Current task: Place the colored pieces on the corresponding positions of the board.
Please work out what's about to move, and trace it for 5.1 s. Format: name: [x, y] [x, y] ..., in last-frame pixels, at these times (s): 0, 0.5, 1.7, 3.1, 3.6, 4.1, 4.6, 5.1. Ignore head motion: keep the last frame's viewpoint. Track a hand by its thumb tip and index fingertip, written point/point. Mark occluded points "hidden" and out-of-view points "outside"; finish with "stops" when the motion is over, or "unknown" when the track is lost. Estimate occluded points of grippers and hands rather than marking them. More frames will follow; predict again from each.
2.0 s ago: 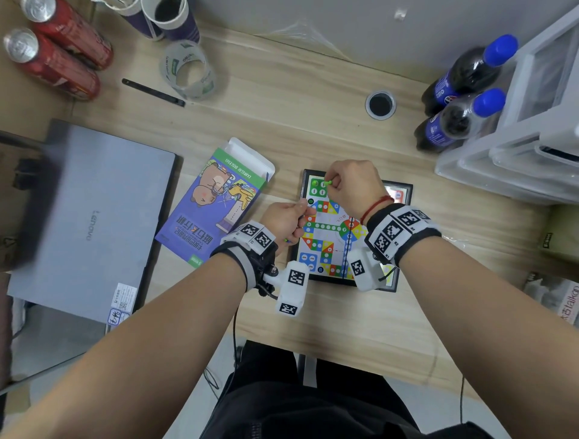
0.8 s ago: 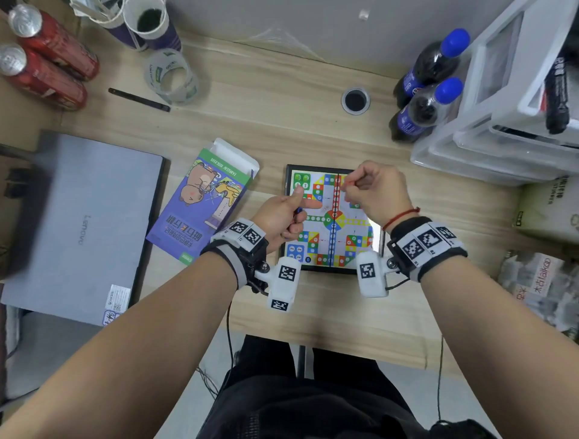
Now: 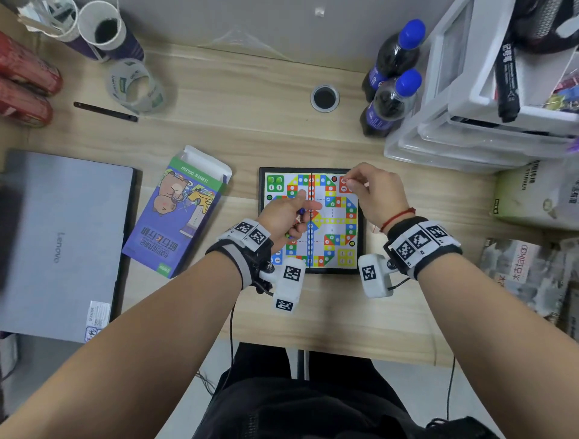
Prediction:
handful of colored game pieces with a die: [300, 213] [300, 221] [279, 228] [250, 236] [257, 233] [250, 230] [250, 232] [246, 229]
green game piece: hidden hidden hidden hidden hidden hidden [271, 203] [271, 188]
left hand: [302, 191]/[317, 207] [308, 199]/[320, 208] [281, 204]/[296, 212] [245, 207]/[270, 217] [250, 207]/[277, 217] [248, 207]/[267, 213] [245, 211]/[263, 219] [243, 206]/[259, 215]
right hand: [350, 180]/[346, 181] [343, 191]/[343, 188] [293, 224]/[286, 219] [262, 241]/[260, 231] [275, 232]/[270, 227] [258, 243]/[252, 239] [272, 201]/[271, 200] [270, 188]/[271, 185]

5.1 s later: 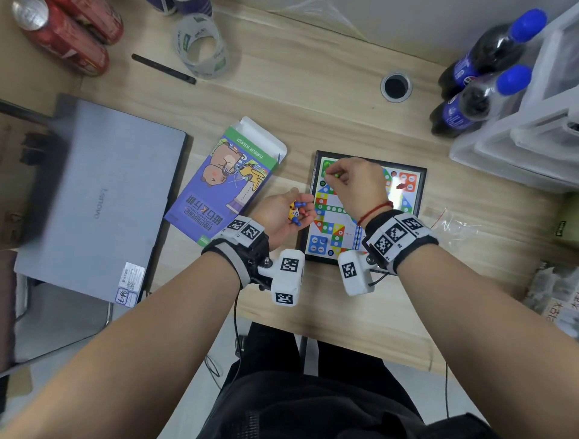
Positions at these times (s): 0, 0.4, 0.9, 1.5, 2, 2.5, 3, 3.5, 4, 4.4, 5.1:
handful of colored game pieces with a die: [297, 213] [298, 207] [302, 200] [305, 197] [303, 199] [316, 201] [317, 214] [342, 234] [366, 247] [370, 248] [355, 238]
yellow game piece: hidden hidden hidden hidden hidden [319, 190] [383, 196] [397, 251] [393, 254] stops
left hand: [296, 189]/[313, 201] [298, 182]/[315, 194] [310, 185]/[319, 190] [311, 184]/[318, 187] [312, 185]/[318, 188] [315, 169]/[337, 180] [317, 180]/[329, 206] [345, 202]/[358, 227] [369, 210]/[390, 243] [370, 209]/[396, 239] [346, 199]/[375, 228]
right hand: [328, 174]/[328, 171] [330, 171]/[337, 170] [333, 176]/[344, 160] [321, 172]/[321, 157] [323, 174]/[330, 151] [317, 196]/[316, 184] [379, 200]/[383, 194] [396, 258]/[394, 251] [393, 262]/[389, 254] [388, 245]/[393, 233] [415, 258]/[417, 255]

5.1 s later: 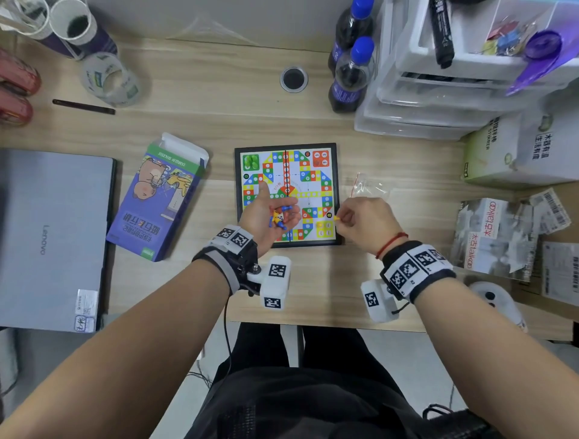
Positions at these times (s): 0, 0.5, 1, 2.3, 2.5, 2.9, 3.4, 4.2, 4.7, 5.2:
handful of colored game pieces with a die: [280, 217] [283, 223] [285, 219] [292, 224] [285, 219] [286, 223] [285, 223] [285, 223] [283, 218] [280, 214]
yellow game piece: hidden hidden hidden [310, 200] [327, 204] [336, 232] [331, 230] [328, 233] hidden hidden
left hand: [263, 184]/[297, 204] [271, 191]/[301, 211] [281, 190]/[308, 207] [303, 203]/[310, 208] [291, 197]/[301, 206] [288, 201]/[300, 214] [286, 201]/[300, 215] [285, 197]/[302, 212] [283, 189]/[303, 203] [283, 193]/[297, 200]
right hand: [338, 223]/[340, 220] [331, 229]/[327, 223] [294, 221]/[294, 215] [310, 206]/[310, 201] [325, 209]/[329, 207] [332, 234]/[333, 230] [329, 235]/[331, 230] [324, 235]/[333, 233] [285, 225]/[292, 225] [289, 215]/[284, 209]

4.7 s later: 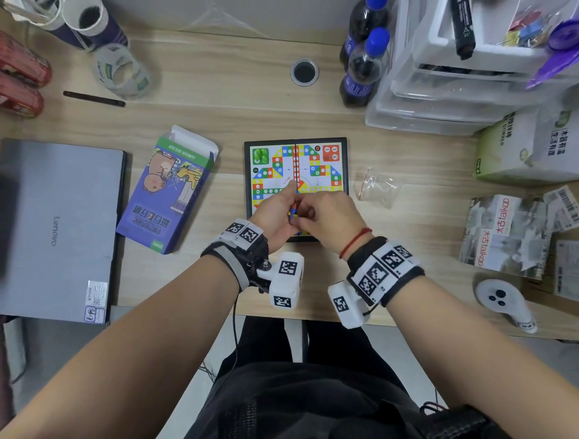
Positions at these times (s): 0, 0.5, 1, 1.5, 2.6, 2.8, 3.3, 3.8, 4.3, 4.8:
handful of colored game pieces with a die: [293, 213] [290, 208] [294, 210] [291, 220] [291, 213] [281, 213] [269, 216] [273, 215] [283, 207] [285, 199]
yellow game piece: hidden [298, 205] [319, 192] [330, 231] hidden hidden hidden hidden hidden [330, 227]
red game piece: hidden hidden hidden hidden hidden hidden hidden hidden [286, 189] [317, 163]
left hand: [293, 183]/[313, 197] [293, 187]/[307, 194] [297, 192]/[308, 199] [292, 201]/[306, 211] [292, 194]/[304, 202] [284, 195]/[297, 202] [270, 195]/[285, 202] [263, 182]/[291, 191] [280, 181]/[297, 192] [292, 178]/[301, 184]
right hand: [295, 219]/[303, 220] [299, 209]/[294, 203] [319, 197]/[320, 192] [327, 234]/[331, 232] [299, 214]/[300, 201] [292, 214]/[294, 208] [280, 215]/[277, 208] [279, 207]/[270, 202] [290, 191]/[288, 190] [320, 167]/[317, 162]

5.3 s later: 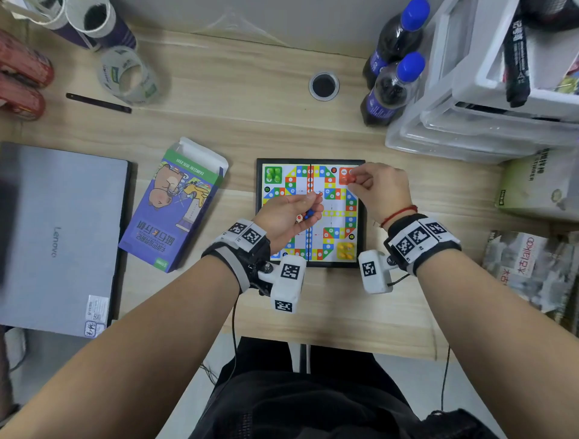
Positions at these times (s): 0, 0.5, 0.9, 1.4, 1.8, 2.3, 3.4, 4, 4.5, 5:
handful of colored game pieces with a die: [305, 215] [310, 211] [301, 209] [300, 208] [301, 207] [301, 209] hidden hidden [247, 211] [242, 229]
red game piece: hidden [322, 189] [343, 168] stops
left hand: [313, 195]/[321, 201] [318, 190]/[328, 198] [303, 184]/[317, 196] [296, 179]/[317, 194] [297, 176]/[317, 191] [302, 185]/[318, 193] [253, 171]/[254, 198] [245, 190]/[249, 208] [240, 189]/[254, 195] [242, 219]/[258, 210]
right hand: [351, 184]/[351, 174] [324, 191]/[324, 186] [348, 164]/[342, 162] [353, 167]/[341, 161] [305, 213]/[299, 203] [304, 212]/[309, 203] [357, 172]/[360, 169] [357, 171]/[353, 168] [269, 197]/[266, 190] [252, 225]/[253, 223]

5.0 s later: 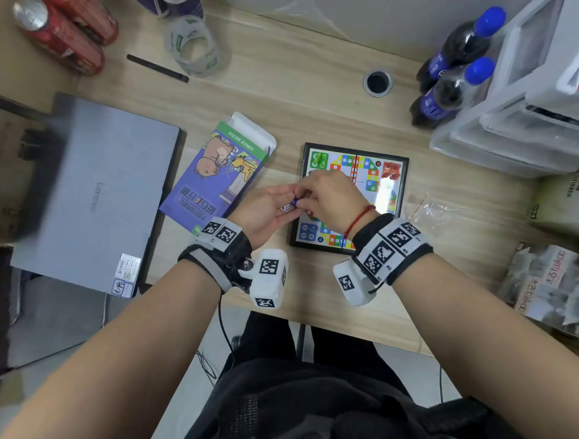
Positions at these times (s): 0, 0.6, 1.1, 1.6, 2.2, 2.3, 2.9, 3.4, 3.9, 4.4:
handful of colored game pieces with a die: [289, 206] [296, 212] hidden hidden hidden [291, 220] hidden hidden hidden hidden
blue game piece: hidden hidden [301, 213] [306, 227] [305, 228] [305, 228] [304, 228] [304, 228] [304, 228] hidden
blue game piece: hidden hidden hidden hidden hidden hidden [317, 221] [322, 231] [311, 237] [310, 237]
blue game piece: hidden hidden hidden hidden hidden hidden [288, 223] [291, 231] [295, 237] [303, 235]
left hand: [291, 196]/[306, 190] [292, 210]/[303, 200] [291, 213]/[295, 203] [278, 222]/[279, 213] [283, 219]/[288, 211] [286, 219]/[297, 210] [284, 213]/[288, 224] [289, 221]/[288, 235] [293, 227]/[288, 235] [301, 226]/[298, 234]
right hand: [299, 203]/[299, 201] [302, 211]/[294, 203] [303, 215]/[305, 212] [306, 229]/[304, 228] [296, 228]/[299, 212] [292, 226]/[295, 213] [321, 220]/[317, 218] [324, 233]/[323, 230] [311, 240]/[315, 236] [298, 241]/[307, 234]

